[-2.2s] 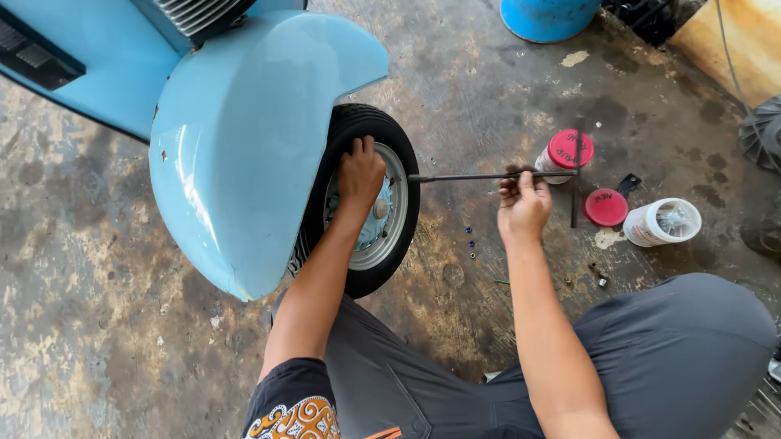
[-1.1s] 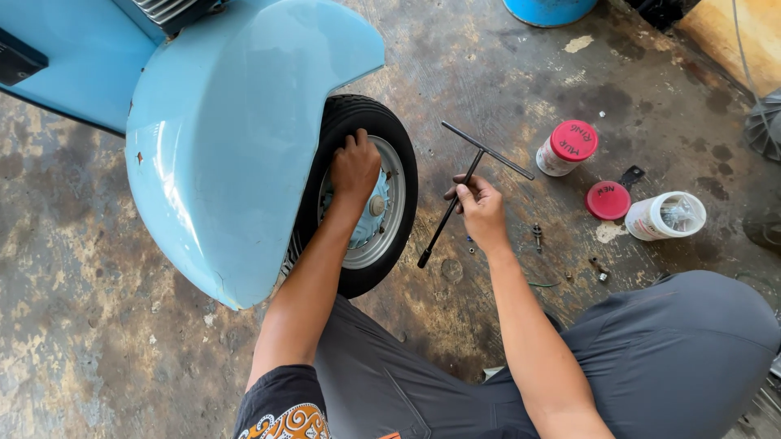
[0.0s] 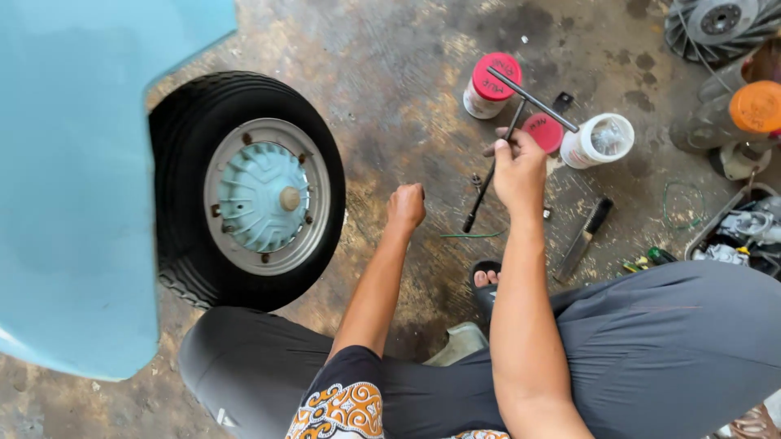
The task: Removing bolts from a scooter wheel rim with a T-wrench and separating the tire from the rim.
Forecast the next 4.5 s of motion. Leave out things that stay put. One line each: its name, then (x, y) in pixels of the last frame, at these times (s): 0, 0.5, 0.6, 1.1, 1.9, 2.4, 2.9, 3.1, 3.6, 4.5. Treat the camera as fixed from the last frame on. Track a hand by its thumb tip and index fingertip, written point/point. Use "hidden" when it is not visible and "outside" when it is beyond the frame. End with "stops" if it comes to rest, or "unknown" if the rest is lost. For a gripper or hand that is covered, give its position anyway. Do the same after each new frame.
black T-handle socket wrench: (505, 140) (458, 148) (431, 154) (385, 183) (383, 176) (382, 169) (380, 169) (391, 170) (404, 166) (401, 161)
scooter wheel with black tire and blue hub: (256, 195) (256, 195) (256, 195) (254, 179) (248, 186) (253, 183) (267, 184) stops
left hand: (416, 200)/(420, 198) (362, 197)/(367, 189) (338, 200)/(341, 199) (276, 217)/(257, 176) (270, 199)/(256, 167) (288, 197)/(272, 161) (315, 181)/(315, 162) (353, 171)/(348, 163) (462, 120)/(457, 140) (450, 114)/(445, 113)
right hand: (500, 143)/(494, 133) (468, 126)/(467, 119) (450, 126)/(436, 131) (410, 165)/(399, 173) (409, 162)/(399, 168) (400, 162)/(390, 154) (423, 190)/(405, 150) (415, 165)/(416, 157) (439, 179)/(436, 170) (440, 183)/(437, 160)

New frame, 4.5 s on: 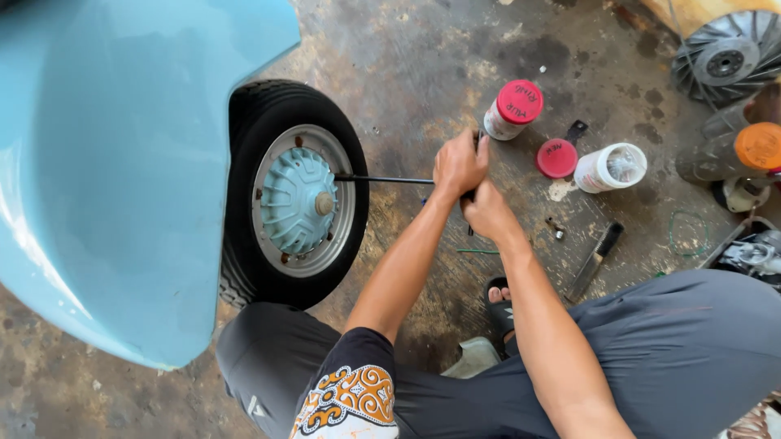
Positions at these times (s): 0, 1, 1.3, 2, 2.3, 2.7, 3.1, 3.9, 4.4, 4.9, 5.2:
left hand: (484, 141)/(477, 139) (416, 184)/(421, 181) (409, 184)/(411, 182) (410, 184)/(413, 181) (407, 183)/(412, 179) (392, 180)/(400, 173) (395, 179)/(406, 165) (390, 176)/(399, 173) stops
right hand: (467, 206)/(464, 183) (455, 164)/(463, 173) (461, 164)/(467, 173) (478, 158)/(455, 187) (469, 168)/(459, 181) (470, 188)/(468, 176) (470, 193)/(462, 165) (471, 161)/(465, 182) (463, 190)/(463, 174) (485, 171)/(490, 162) (465, 187)/(467, 170)

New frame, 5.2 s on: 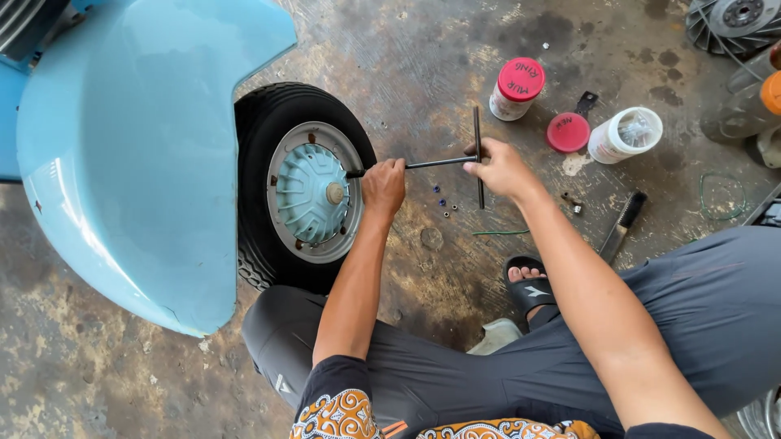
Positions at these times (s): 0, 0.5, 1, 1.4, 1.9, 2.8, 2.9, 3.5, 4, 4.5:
black T-handle socket wrench: (434, 163) (435, 163) (432, 162) (431, 162) (432, 158) (429, 161) (427, 159) (461, 151) (472, 146) (458, 173)
left hand: (396, 167)/(401, 164) (396, 167)/(399, 170) (394, 168)/(398, 170) (392, 169)/(393, 170) (389, 167)/(392, 170) (386, 166)/(388, 168) (384, 167)/(383, 162) (346, 164)/(343, 173) (353, 158)/(348, 163) (354, 157)/(348, 161)
right hand: (467, 170)/(467, 154) (470, 148)/(487, 139) (485, 161)/(467, 165) (473, 140)/(476, 161) (452, 165)/(495, 146) (437, 153)/(441, 156) (440, 150)/(443, 151) (472, 147)/(472, 138) (471, 145)/(465, 138) (456, 169)/(451, 163)

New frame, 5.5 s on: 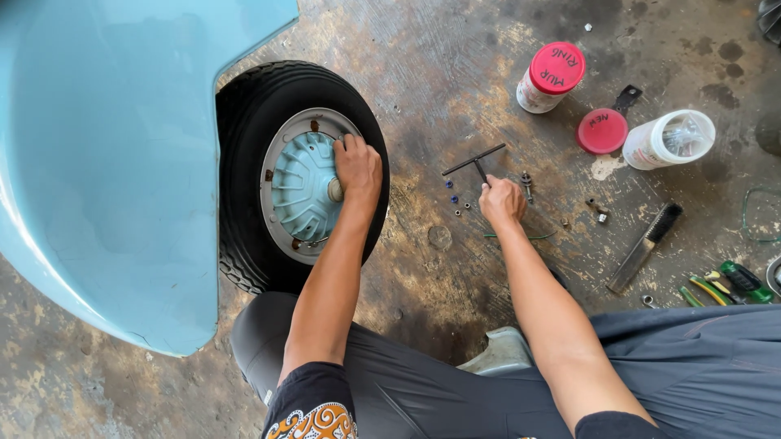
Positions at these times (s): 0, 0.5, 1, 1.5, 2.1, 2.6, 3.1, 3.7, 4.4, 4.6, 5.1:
black T-handle socket wrench: (484, 180) (484, 174) (512, 142) (499, 148) (458, 163) (442, 158) (441, 158) (444, 159) (449, 151) (454, 158) (456, 155)
left hand: (370, 151)/(366, 154) (416, 180)/(416, 184) (415, 195)/(416, 195) (337, 177)/(318, 150) (338, 196)/(296, 151) (323, 197)/(283, 155) (352, 202)/(320, 158) (376, 212)/(364, 211) (489, 112)/(471, 107) (520, 109)/(513, 119) (514, 106)/(515, 109)
right hand: (487, 187)/(488, 179) (487, 180)/(489, 170) (507, 145)/(510, 138) (517, 117)/(509, 119) (490, 144)/(481, 152) (477, 148)/(464, 152) (475, 152)/(467, 152) (490, 141)/(464, 148) (471, 151)/(489, 143) (473, 149)/(490, 139) (481, 148)/(489, 139)

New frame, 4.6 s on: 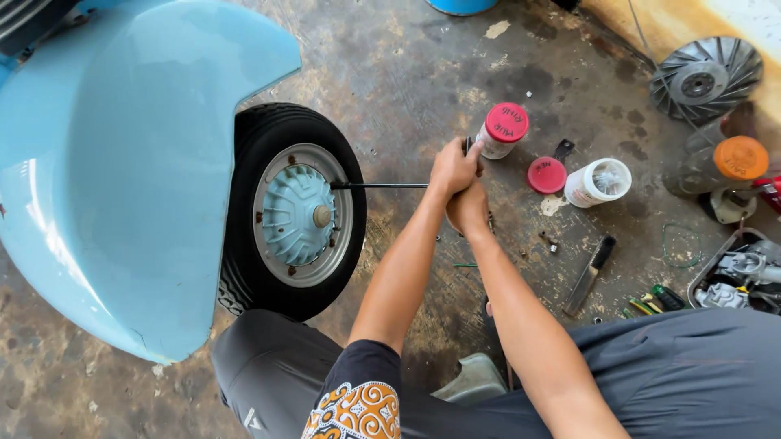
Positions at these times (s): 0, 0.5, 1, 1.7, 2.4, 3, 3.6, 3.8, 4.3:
left hand: (481, 144)/(474, 154) (477, 141)/(477, 144) (416, 193)/(423, 171) (397, 181)/(399, 185) (395, 184)/(397, 187) (395, 177)/(393, 180) (382, 180)/(384, 183) (390, 185)/(382, 174) (389, 179)/(384, 177)
right hand: (441, 178)/(456, 170) (448, 177)/(455, 169) (447, 179)/(448, 173) (472, 167)/(460, 195) (454, 176)/(491, 173) (433, 177)/(435, 181) (433, 172)/(434, 175) (430, 171)/(430, 166) (434, 172)/(437, 176)

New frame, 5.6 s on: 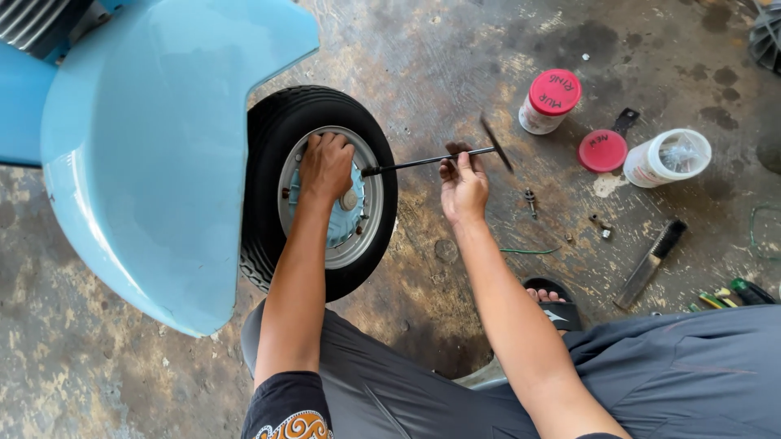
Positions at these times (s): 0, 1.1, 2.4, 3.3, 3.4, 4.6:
black T-handle socket wrench: (449, 157) (504, 147) (459, 173) (460, 174) (457, 174) (477, 169)
left hand: (342, 162)/(348, 156) (364, 163)/(366, 157) (339, 202)/(307, 172) (352, 147)/(353, 140) (349, 143)/(350, 137) (552, 128)/(540, 150)
right hand: (467, 149)/(466, 145) (502, 142)/(498, 137) (482, 163)/(485, 163) (483, 166)/(487, 164) (476, 166)/(482, 165) (502, 182)/(507, 183)

